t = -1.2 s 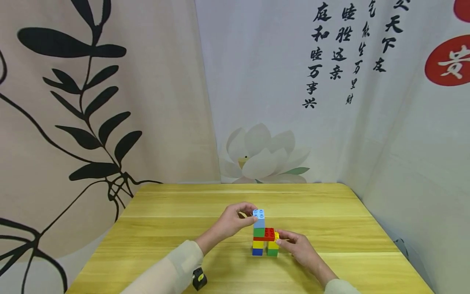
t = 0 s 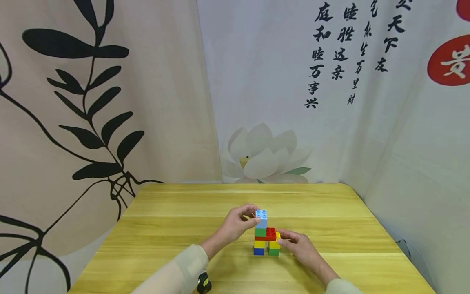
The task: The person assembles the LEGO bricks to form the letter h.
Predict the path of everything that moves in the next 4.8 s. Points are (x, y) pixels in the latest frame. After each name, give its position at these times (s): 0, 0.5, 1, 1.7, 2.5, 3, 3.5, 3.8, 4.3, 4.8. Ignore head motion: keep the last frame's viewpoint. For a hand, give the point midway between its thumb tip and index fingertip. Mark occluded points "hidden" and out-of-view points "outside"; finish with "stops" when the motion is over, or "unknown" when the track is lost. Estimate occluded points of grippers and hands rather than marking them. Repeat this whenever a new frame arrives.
multicolored LEGO letter h assembly: (264, 237) (264, 237) (264, 237) (264, 237) (262, 234) (258, 234) (253, 238) (250, 238) (247, 239) (246, 239)
left hand: (256, 215) (256, 215) (255, 216) (255, 218) (251, 217) (246, 216) (241, 219) (238, 221) (235, 223) (235, 225)
right hand: (273, 234) (273, 234) (273, 234) (273, 235) (272, 236) (267, 237) (261, 243) (258, 245) (255, 246) (255, 247)

